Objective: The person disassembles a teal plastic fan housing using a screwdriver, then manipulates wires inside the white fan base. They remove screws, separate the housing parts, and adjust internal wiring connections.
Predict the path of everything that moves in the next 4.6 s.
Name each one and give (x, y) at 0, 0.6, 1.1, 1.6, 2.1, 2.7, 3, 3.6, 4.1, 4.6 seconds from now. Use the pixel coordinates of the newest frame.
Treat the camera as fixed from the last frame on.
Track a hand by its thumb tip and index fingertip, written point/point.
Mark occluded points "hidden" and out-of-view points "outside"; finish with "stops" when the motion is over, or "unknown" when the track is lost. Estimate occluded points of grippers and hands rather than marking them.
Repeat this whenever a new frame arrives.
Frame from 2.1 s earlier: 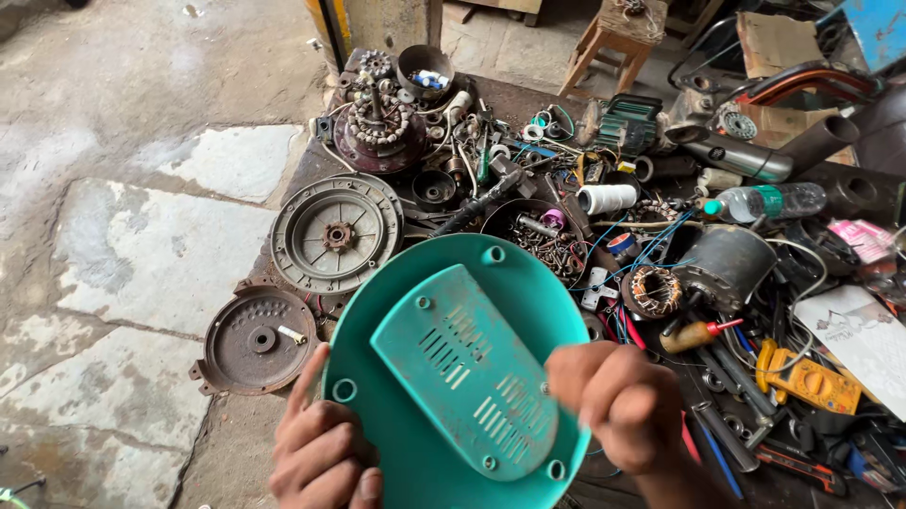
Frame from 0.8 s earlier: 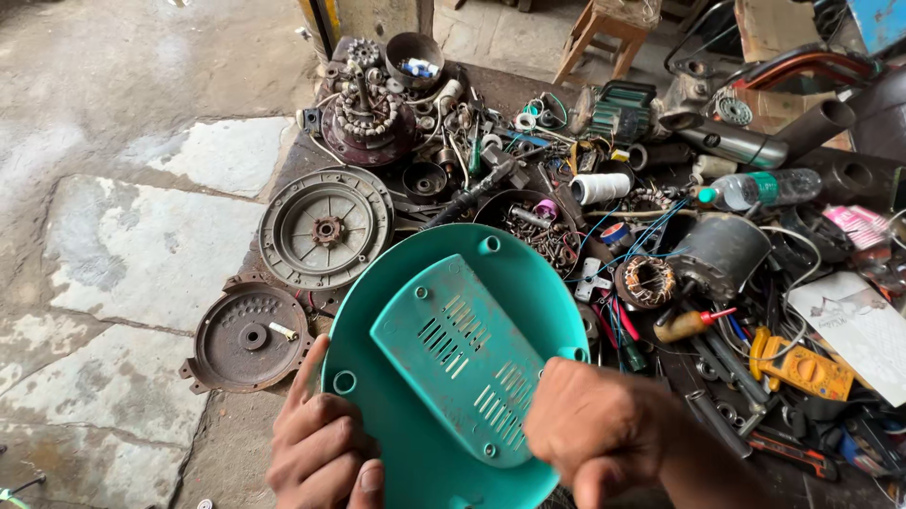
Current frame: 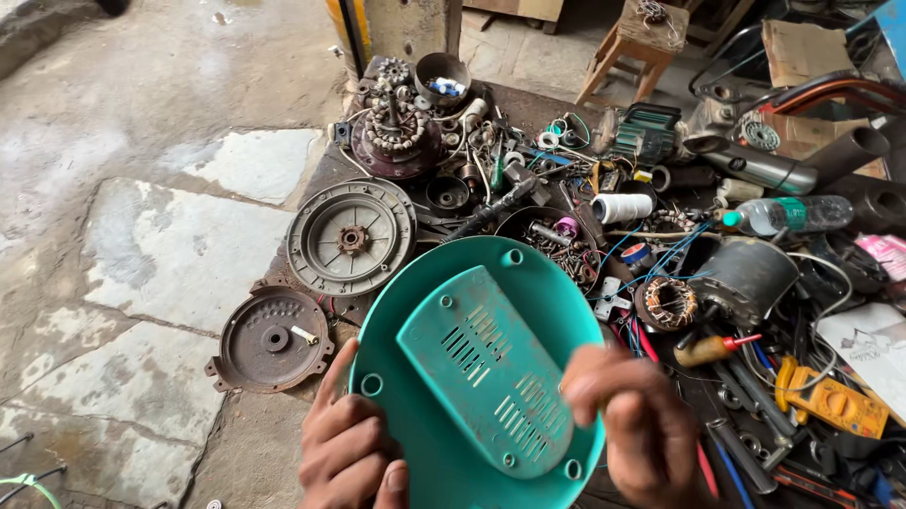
teal round plastic base cover: (478, 375) (487, 386) (496, 355) (497, 363) (495, 368) (496, 363) (482, 365) (480, 359) (482, 364) (488, 365)
yellow-handled screwdriver: (579, 400) (590, 402) (587, 396) (585, 391) (583, 388) (582, 377) (586, 380) (589, 373) (593, 376) hidden
left hand: (397, 444)/(393, 457) (405, 458)/(383, 475) (437, 444)/(407, 463) (423, 442)/(398, 462) (410, 438)/(395, 455) (413, 437)/(394, 459) (402, 437)/(394, 455) (405, 436)/(397, 450) (406, 439)/(401, 447) (411, 440)/(409, 449)
right hand: (641, 419)/(600, 416) (661, 373)/(615, 385) (531, 354)/(521, 366) (607, 387)/(602, 391) (652, 403)/(656, 392) (666, 405)/(645, 413) (698, 400)/(643, 403) (670, 405)/(638, 393) (685, 386)/(640, 374) (677, 373)/(630, 384)

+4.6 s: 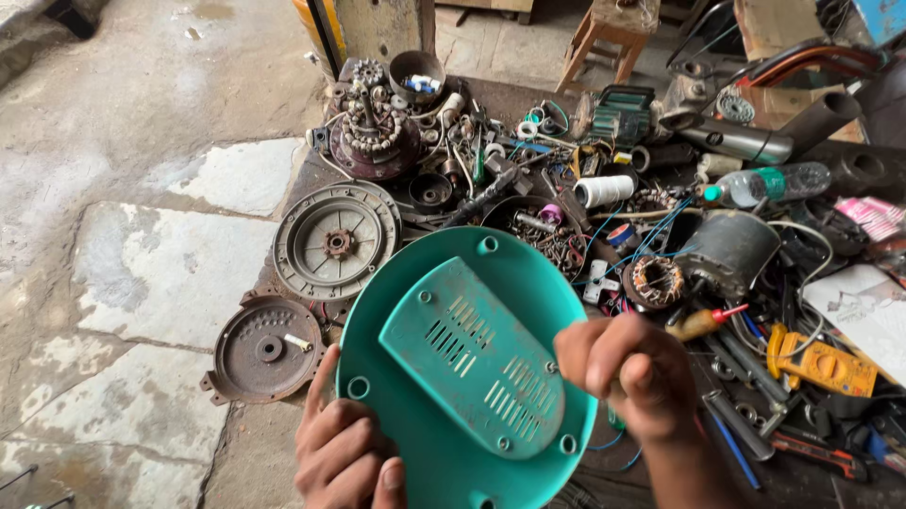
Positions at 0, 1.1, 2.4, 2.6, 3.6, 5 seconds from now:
teal round plastic base cover: (467, 365) (464, 367) (456, 364) (457, 364) (478, 358) (509, 338)
yellow-handled screwdriver: hidden (599, 370) (600, 366) (605, 361) (630, 337) (507, 401)
left hand: (391, 443)/(394, 452) (393, 447)/(395, 460) (386, 446)/(397, 456) (391, 449)/(394, 461) (431, 448)/(422, 452) (312, 350)/(298, 342)
right hand: (644, 362)/(604, 375) (647, 366)/(602, 373) (634, 397)/(608, 339) (653, 345)/(639, 303) (595, 375)/(598, 354) (468, 496)/(480, 424)

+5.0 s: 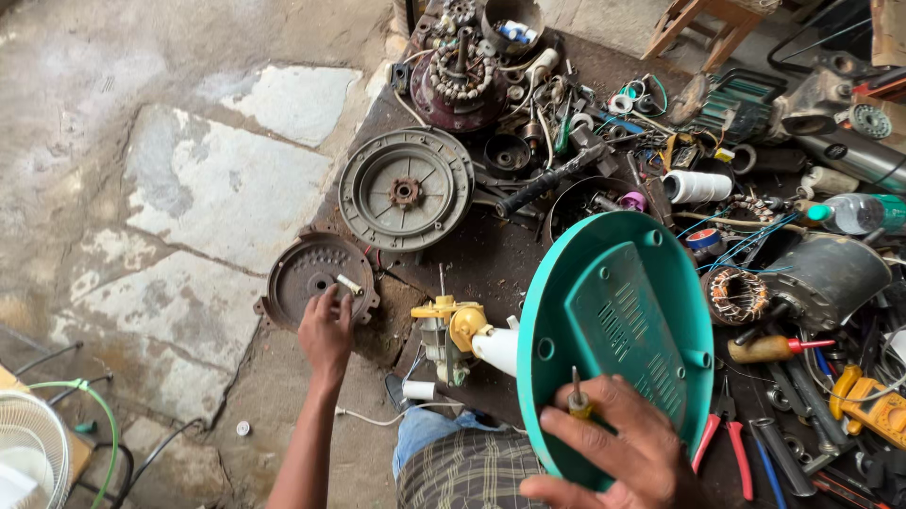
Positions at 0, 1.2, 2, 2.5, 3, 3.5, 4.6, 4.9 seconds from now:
teal round plastic base cover: (617, 346) (769, 211) (708, 239) stops
yellow-handled screwdriver: (579, 403) (746, 237) (649, 341) (608, 411) (656, 398) (574, 467) (566, 376) (579, 370)
white fan base with motor: (495, 349) (548, 374) (505, 373) (512, 371) (510, 373) (497, 385) (511, 362) (509, 351)
grey power cord with wire ends: hidden (569, 416) (569, 416) (566, 421) (589, 398) (484, 411) (482, 411) (485, 398)
left hand: (349, 299)/(337, 288) (525, 420)/(531, 367) (498, 424)/(501, 367) (504, 416)/(504, 368) (497, 423)/(500, 366) (451, 444)/(453, 409) (509, 392)/(498, 365) (510, 389)/(496, 365)
right hand: (526, 490)/(545, 420) (706, 269)/(722, 232) (598, 376)/(613, 359) (566, 465)/(585, 442) (600, 433)/(607, 415) (504, 490)/(528, 455) (509, 416)/(524, 380) (522, 401)/(531, 373)

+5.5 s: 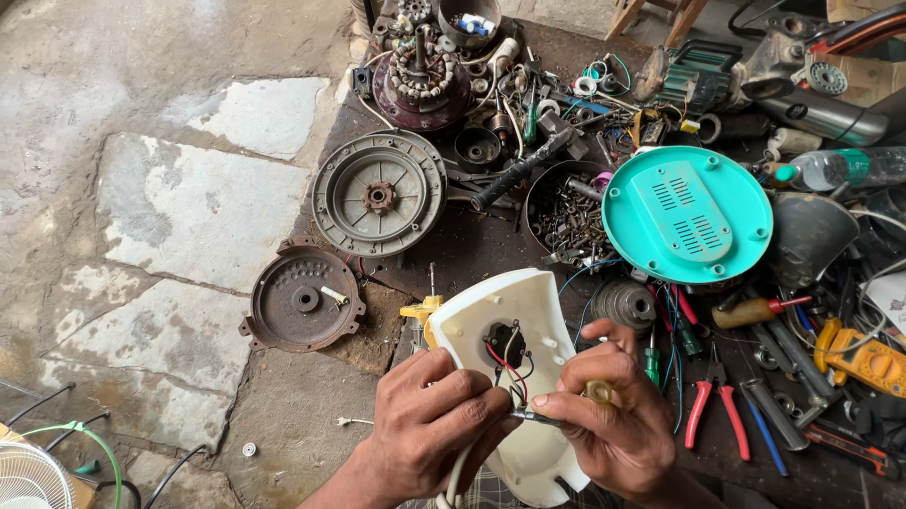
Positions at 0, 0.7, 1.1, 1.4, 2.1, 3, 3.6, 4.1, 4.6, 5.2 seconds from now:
yellow-handled screwdriver: (599, 392) (632, 364) (674, 347) (697, 296) (598, 302) (605, 304) (592, 312) (584, 294) (563, 298) (570, 338)
white fan base with motor: (512, 375) (511, 378) (511, 381) (499, 380) (488, 393) (506, 394) (510, 390) (507, 387) (504, 386) (516, 398)
grey power cord with wire ends: (474, 438) (477, 441) (471, 427) (453, 427) (400, 431) (530, 392) (532, 380) (535, 374) (539, 373) (531, 384)
piece of black insulation tape: (545, 418) (563, 400) (611, 389) hidden hidden hidden hidden hidden hidden hidden
left hand: (516, 422)/(507, 397) (509, 430)/(493, 413) (491, 414)/(485, 395) (485, 417)/(488, 392) (453, 430)/(496, 432) (529, 400)/(548, 377) (530, 396)/(526, 380) (525, 393)/(524, 376) (534, 393)/(534, 373) (542, 403)/(545, 378)
right hand: (537, 414)/(539, 395) (598, 365)/(608, 358) (626, 391)/(632, 379) (656, 306)/(656, 301) (583, 316)/(583, 307) (582, 316)/(583, 309) (578, 314)/(575, 306) (564, 300)/(566, 295) (562, 313)/(554, 298) (565, 411)/(570, 384)

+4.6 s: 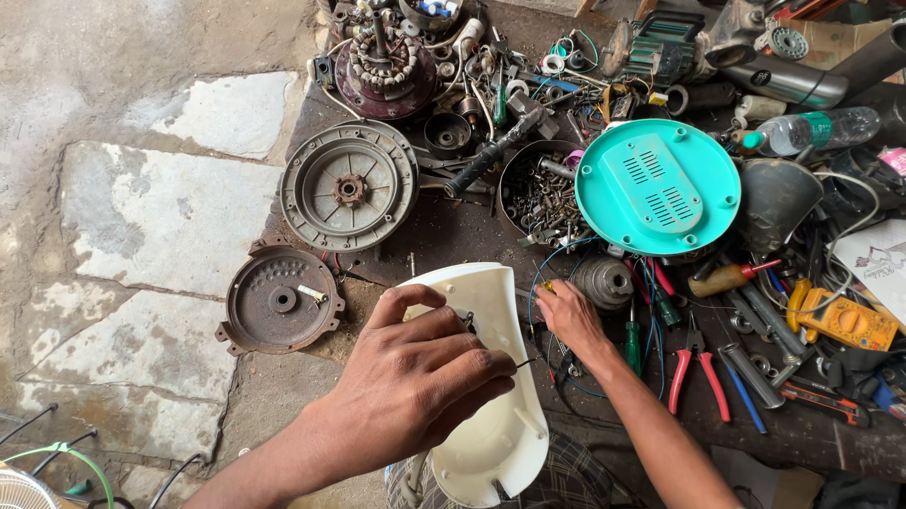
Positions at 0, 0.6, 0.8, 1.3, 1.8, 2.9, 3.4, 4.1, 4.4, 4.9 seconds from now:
yellow-handled screwdriver: (546, 287) (544, 329) stops
grey power cord with wire ends: (518, 365) (515, 383) (530, 390) (524, 402) (524, 408) (524, 404) stops
left hand: (505, 386)/(503, 367) (513, 396)/(514, 370) (506, 412)/(515, 393) (504, 422)/(512, 408) (504, 424)/(515, 396) (508, 425)/(515, 405) (506, 419)/(510, 400) (522, 417)/(520, 403) (521, 414)/(514, 404) (511, 415)/(511, 400)
right hand: (546, 302)/(538, 288) (539, 401)/(540, 374) (551, 381)/(558, 364) (541, 439)/(530, 401) (531, 411)/(536, 406) (536, 398)/(544, 383) (522, 410)/(526, 386) (531, 399)/(540, 380) (530, 399)/(529, 380) (526, 408)/(534, 391)

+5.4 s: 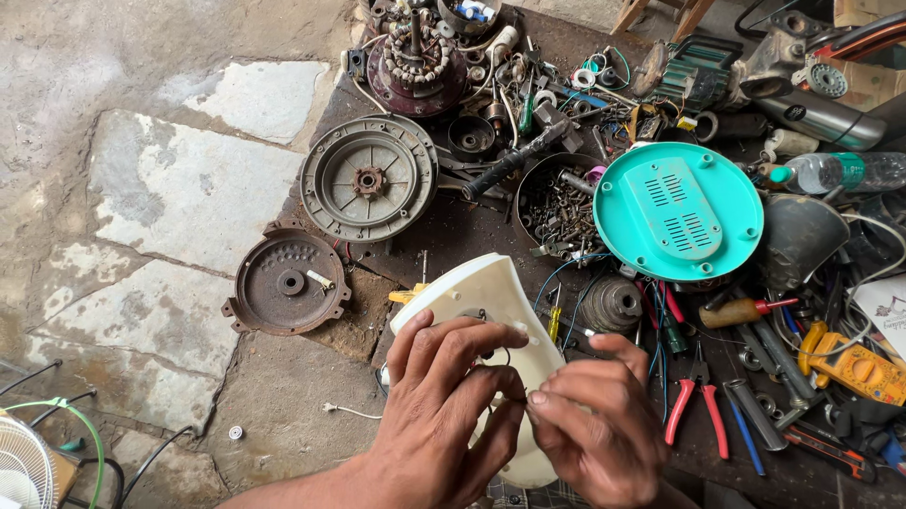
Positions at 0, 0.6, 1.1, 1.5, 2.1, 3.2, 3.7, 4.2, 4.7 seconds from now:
white fan base with motor: (484, 368) (491, 362) (501, 360) (502, 364) (497, 361) (506, 365) (507, 364) (497, 368) (486, 367)
grey power cord with wire ends: (521, 400) (531, 397) (542, 401) (545, 404) (539, 402) (549, 422) (545, 414) (539, 434) (473, 418)
left hand: (510, 414)/(513, 390) (521, 406)/(520, 387) (528, 421)/(536, 390) (529, 420)/(542, 389) (525, 417)/(525, 394) (523, 438)/(524, 423) (524, 425)/(532, 399) (511, 440)/(518, 427) (443, 380)/(431, 356)
right hand: (530, 406)/(538, 399) (525, 395)/(544, 386) (540, 405)/(559, 393) (543, 403)/(561, 392) (552, 419)/(563, 384) (545, 441)/(565, 426) (549, 447)/(558, 406) (542, 441)/(547, 435) (534, 444)/(537, 420)

